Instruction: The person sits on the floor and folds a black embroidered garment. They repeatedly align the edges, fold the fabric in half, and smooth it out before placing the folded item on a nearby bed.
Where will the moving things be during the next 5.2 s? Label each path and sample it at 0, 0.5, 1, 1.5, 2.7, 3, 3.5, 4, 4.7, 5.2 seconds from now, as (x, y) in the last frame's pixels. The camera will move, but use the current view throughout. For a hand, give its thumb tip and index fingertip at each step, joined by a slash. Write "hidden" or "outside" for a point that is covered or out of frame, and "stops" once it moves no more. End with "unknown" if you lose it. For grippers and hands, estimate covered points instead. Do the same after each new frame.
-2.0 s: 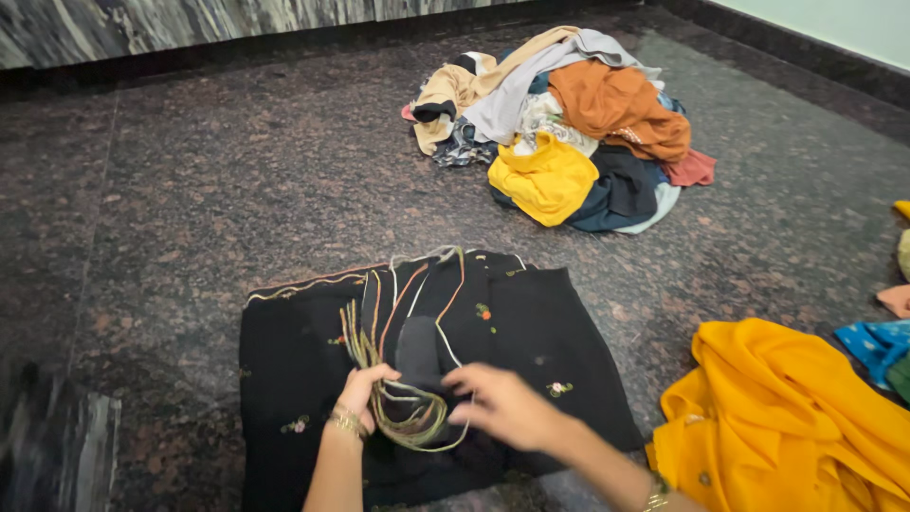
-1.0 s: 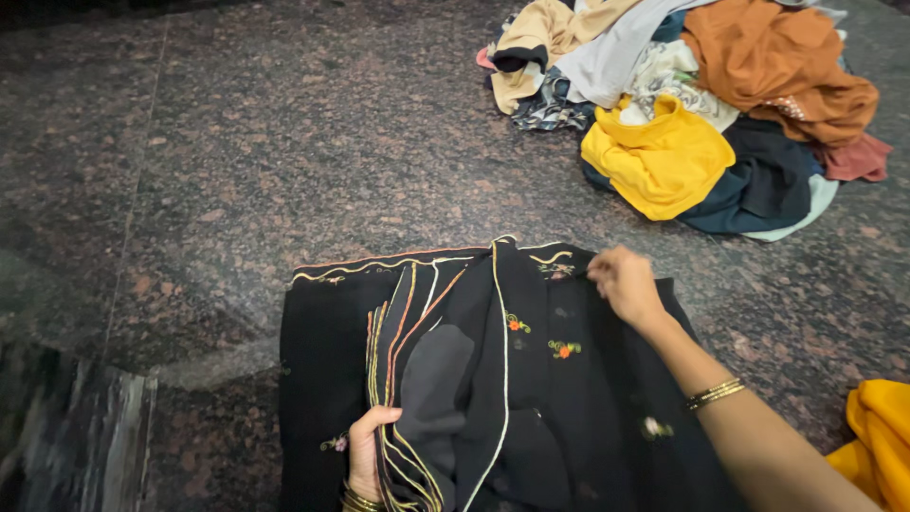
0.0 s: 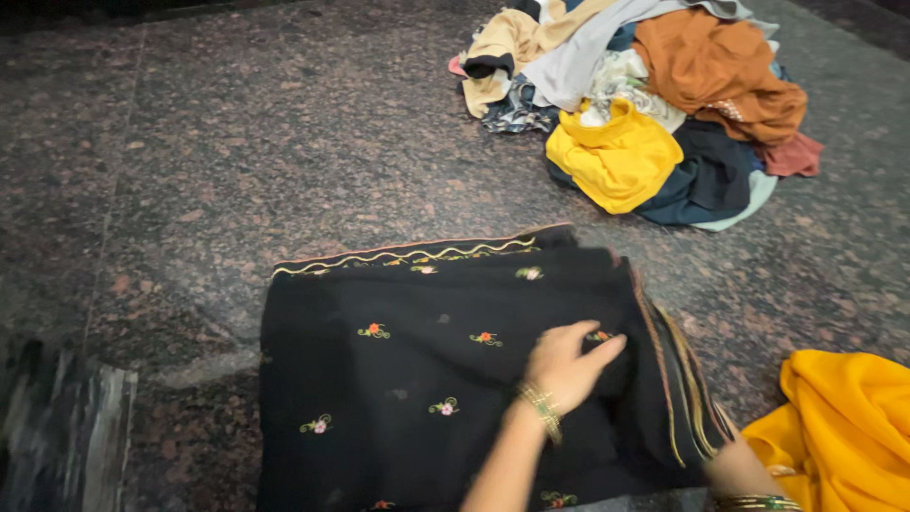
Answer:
black embroidered garment: (476, 377) (494, 382) (553, 405) (545, 393) (558, 397) (530, 410) (484, 426) (481, 421) (529, 398) (542, 390)
left hand: (622, 344)/(592, 320) (574, 498)/(546, 435) outside outside (446, 503)/(409, 433) (437, 495)/(403, 432) (369, 477)/(295, 481) (375, 483)/(302, 484) (594, 409)/(529, 338) (704, 499)/(638, 408)
right hand: (662, 323)/(631, 316) (659, 338)/(653, 347) (718, 340)/(683, 345) (722, 382)/(708, 343) (726, 360)/(714, 350) (655, 353)/(640, 288) (607, 340)/(596, 316) (481, 316)/(474, 263) (503, 433)/(494, 374) (574, 292)/(570, 289)

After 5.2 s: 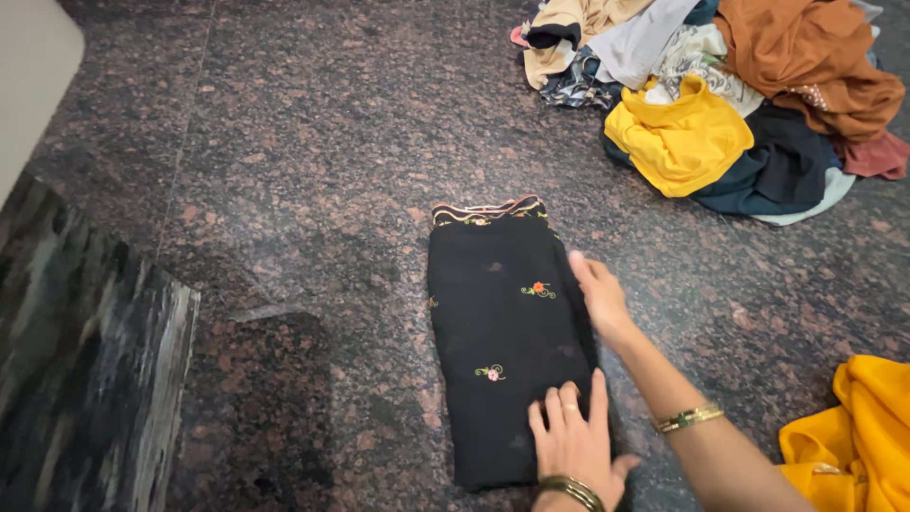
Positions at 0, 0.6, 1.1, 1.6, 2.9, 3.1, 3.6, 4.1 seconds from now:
black embroidered garment: (515, 341) (536, 304) (522, 297) (515, 302) outside hidden hidden hidden
left hand: (633, 459)/(591, 367) (425, 369)/(438, 368) (487, 355)/(488, 328) (446, 357)/(459, 339) outside unknown
right hand: (566, 262)/(567, 262) (621, 343)/(642, 327) (662, 311)/(700, 280) (640, 313)/(629, 302) outside unknown

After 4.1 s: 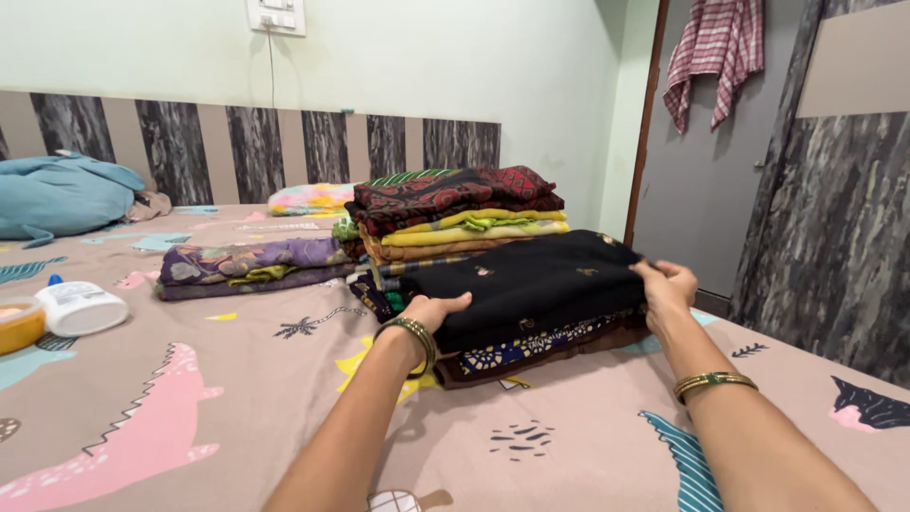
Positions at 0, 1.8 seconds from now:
right hand: (630, 258)/(652, 258) outside

